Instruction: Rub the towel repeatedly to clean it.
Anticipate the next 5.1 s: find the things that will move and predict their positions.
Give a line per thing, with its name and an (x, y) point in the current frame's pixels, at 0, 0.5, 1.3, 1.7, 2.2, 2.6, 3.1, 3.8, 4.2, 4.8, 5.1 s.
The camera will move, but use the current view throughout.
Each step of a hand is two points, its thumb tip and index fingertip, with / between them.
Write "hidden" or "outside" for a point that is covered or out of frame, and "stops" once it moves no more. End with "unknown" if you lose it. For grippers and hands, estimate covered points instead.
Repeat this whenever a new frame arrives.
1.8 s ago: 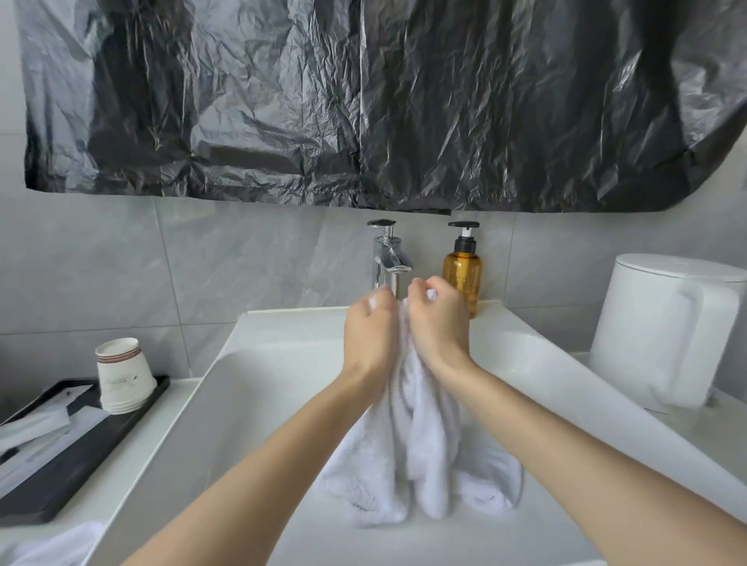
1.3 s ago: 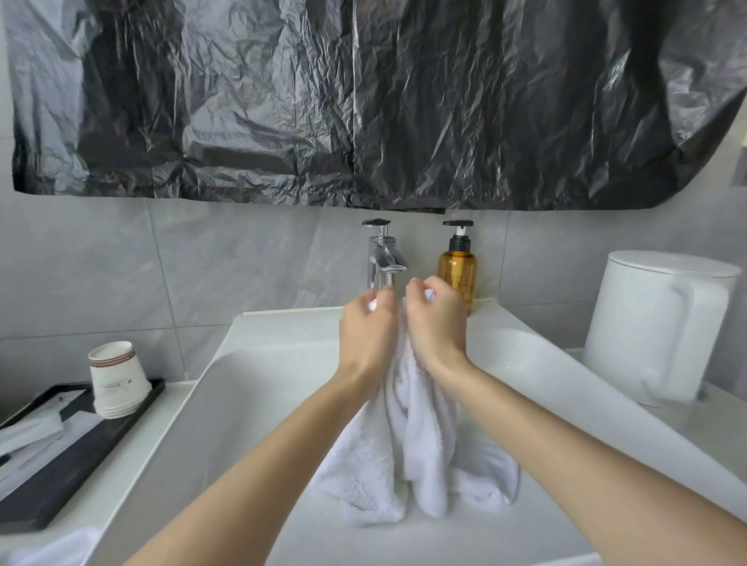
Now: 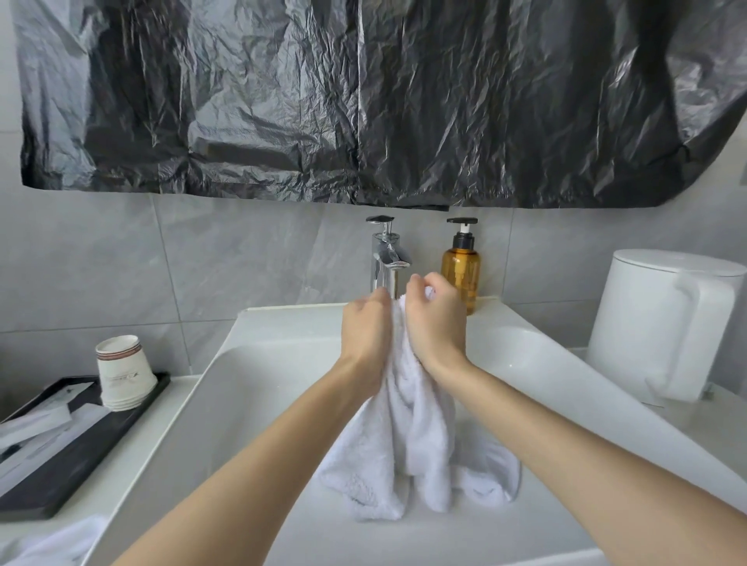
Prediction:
white towel: (407, 426) (408, 427) (406, 425) (401, 438) (405, 439) (395, 413) (372, 397) (431, 383) (421, 390) (410, 388) (419, 349)
left hand: (381, 305)/(377, 313) (388, 293)/(388, 309) (386, 284)/(391, 301) (379, 291)/(381, 310) (384, 293)/(385, 308) (367, 248)/(376, 286) (336, 207)/(332, 259) (355, 308)/(339, 292) (305, 280)/(316, 268) (311, 276)/(331, 270) (251, 223)/(268, 205)
right hand: (416, 276)/(423, 302) (420, 276)/(423, 302) (415, 272)/(421, 299) (399, 284)/(411, 315) (406, 284)/(415, 313) (398, 265)/(408, 292) (370, 332)/(397, 343) (463, 254)/(454, 275) (421, 323)/(421, 333) (387, 337)/(398, 326) (421, 254)/(432, 256)

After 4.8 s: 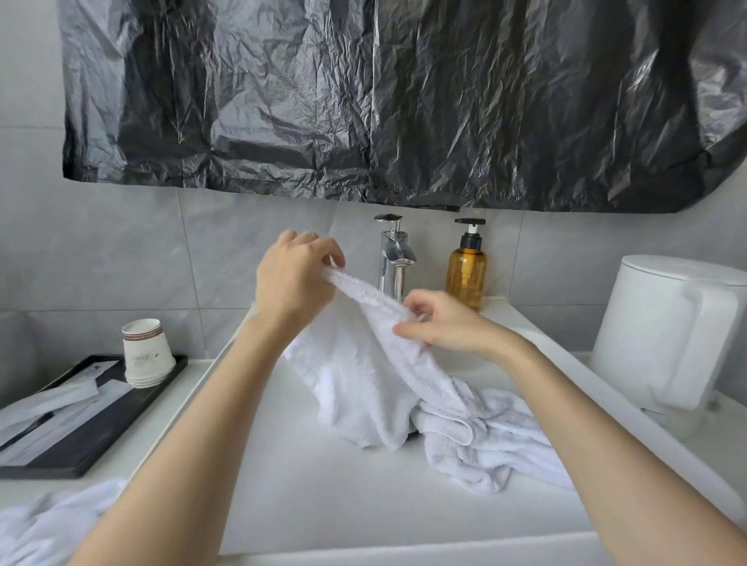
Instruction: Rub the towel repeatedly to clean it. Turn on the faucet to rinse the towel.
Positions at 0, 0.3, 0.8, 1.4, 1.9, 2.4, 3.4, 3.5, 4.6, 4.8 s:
white towel: (409, 379) (418, 342) (428, 381) (432, 381) (409, 388) (414, 386) (420, 383) stops
chrome faucet lever: (389, 218) (389, 218) (389, 218) (389, 218) (387, 217) (390, 203) stops
left hand: (320, 269)/(339, 264) (265, 218)/(282, 202) (379, 307)/(363, 315) (369, 275)/(367, 290) (382, 274)/(382, 293) (381, 271)/(383, 285) (404, 292)/(401, 312) (411, 291)/(410, 311) (381, 269)/(386, 287) (354, 266)/(361, 284)
right hand: (390, 330)/(400, 321) (423, 252)/(434, 254) (478, 284)/(477, 274) (481, 285)/(462, 278) (378, 218)/(379, 215) (383, 200)/(383, 212) (429, 263)/(429, 279) (441, 259)/(443, 276) (458, 256)/(461, 277) (439, 266)/(451, 287)

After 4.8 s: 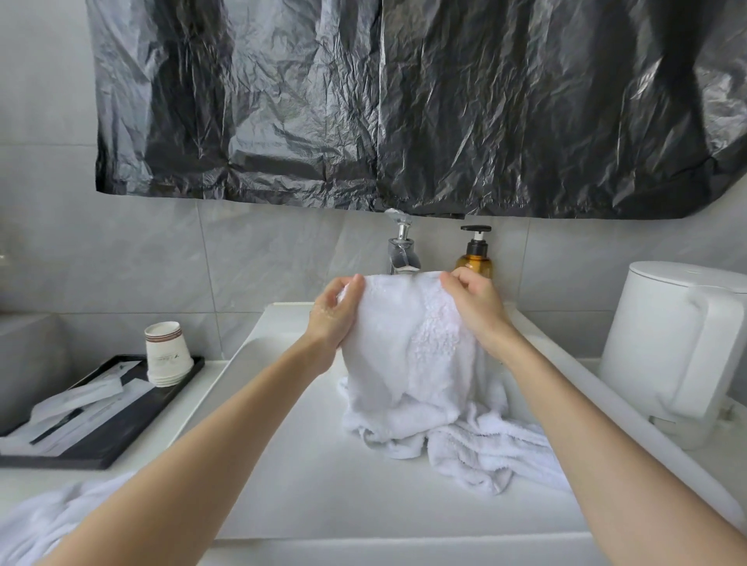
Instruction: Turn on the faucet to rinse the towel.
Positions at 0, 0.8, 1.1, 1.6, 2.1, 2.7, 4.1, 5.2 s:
white towel: (426, 383) (402, 378) (423, 381) (435, 385) (426, 383) (402, 384) (402, 381) (436, 382)
left hand: (361, 273)/(368, 290) (334, 258)/(331, 273) (372, 269)/(369, 283) (399, 297)/(405, 295) (372, 289)/(376, 287) (306, 284)/(311, 287) (296, 282)/(307, 279) (381, 292)/(379, 303)
right hand: (443, 272)/(454, 293) (423, 287)/(417, 294) (464, 278)/(475, 286) (497, 273)/(512, 291) (475, 276)/(491, 290) (409, 298)/(399, 300) (399, 305)/(398, 307) (498, 271)/(521, 292)

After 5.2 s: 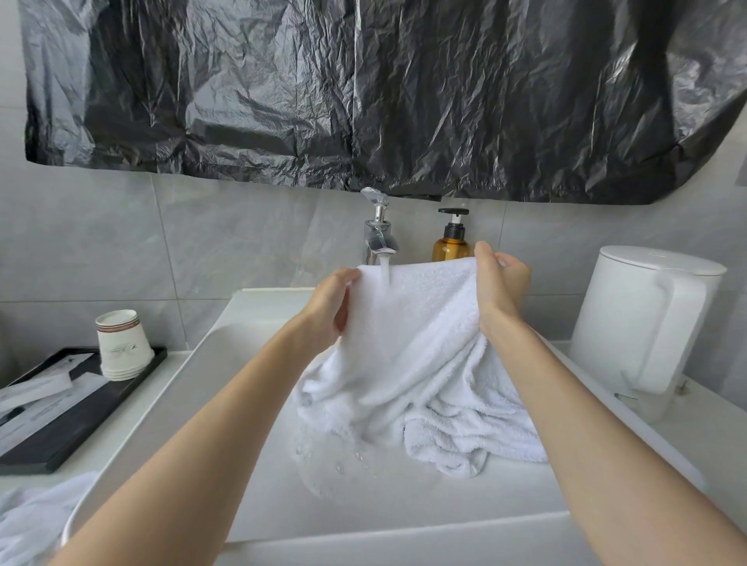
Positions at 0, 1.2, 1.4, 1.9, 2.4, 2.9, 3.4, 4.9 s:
white towel: (414, 368) (390, 380) (378, 372) (374, 354) (390, 352) (399, 355) (380, 350) (370, 356)
left hand: (357, 276)/(355, 287) (368, 269)/(363, 287) (306, 232)/(315, 249) (253, 240)/(265, 263) (320, 250)/(328, 273) (342, 256)/(357, 275) (289, 247)/(296, 266) (308, 248)/(307, 262)
right hand: (477, 254)/(500, 274) (378, 302)/(389, 303) (381, 322)/(392, 329) (394, 280)/(403, 287) (463, 252)/(475, 267) (494, 254)/(511, 273) (446, 257)/(451, 267) (403, 272)/(408, 278)

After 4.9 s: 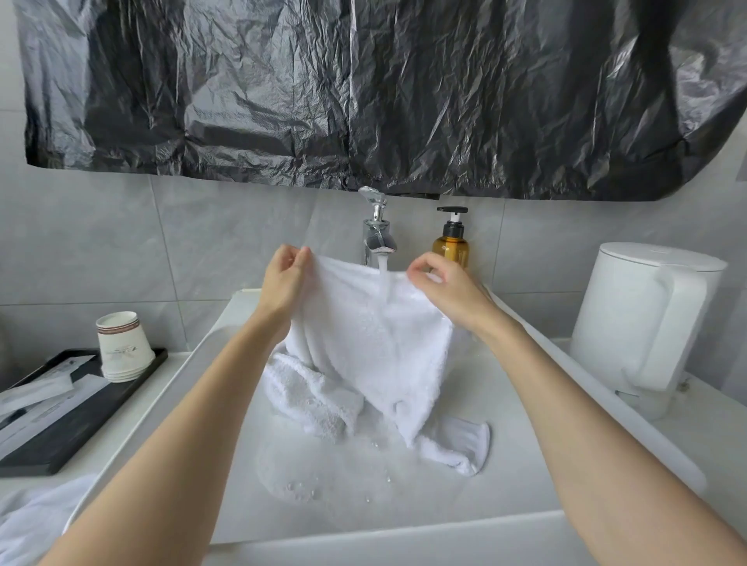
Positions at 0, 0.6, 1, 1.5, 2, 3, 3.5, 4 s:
white towel: (369, 356) (358, 353) (374, 353) (383, 356) (360, 361) (400, 395) (381, 395) (376, 342)
left hand: (306, 248)/(305, 263) (271, 242)/(275, 260) (318, 244)/(316, 264) (339, 256)/(332, 274) (282, 243)/(281, 261) (361, 352)/(357, 319) (323, 397)/(339, 345) (350, 372)/(330, 359)
right hand: (401, 271)/(407, 277) (385, 264)/(372, 275) (426, 248)/(430, 265) (451, 242)/(447, 269) (378, 295)/(377, 299) (440, 291)/(436, 289) (400, 405)/(399, 381) (436, 251)/(426, 255)

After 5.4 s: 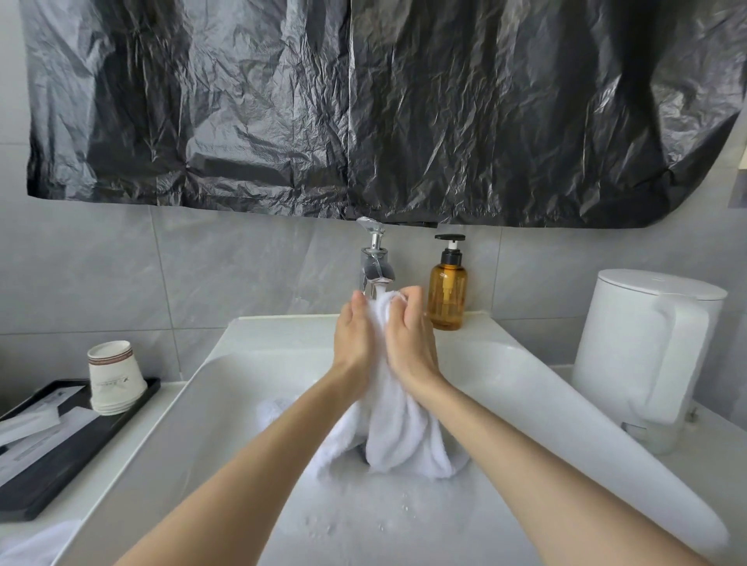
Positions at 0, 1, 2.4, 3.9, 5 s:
white towel: (385, 408) (408, 380) (401, 347) (402, 381) (379, 391)
left hand: (357, 291)/(380, 304) (378, 336)/(352, 355) (305, 286)/(305, 290) (322, 301)/(323, 300) (336, 302)/(329, 290)
right hand: (399, 296)/(393, 304) (501, 249)/(485, 281) (461, 269)/(467, 281) (467, 332)/(452, 325) (388, 382)/(391, 383)

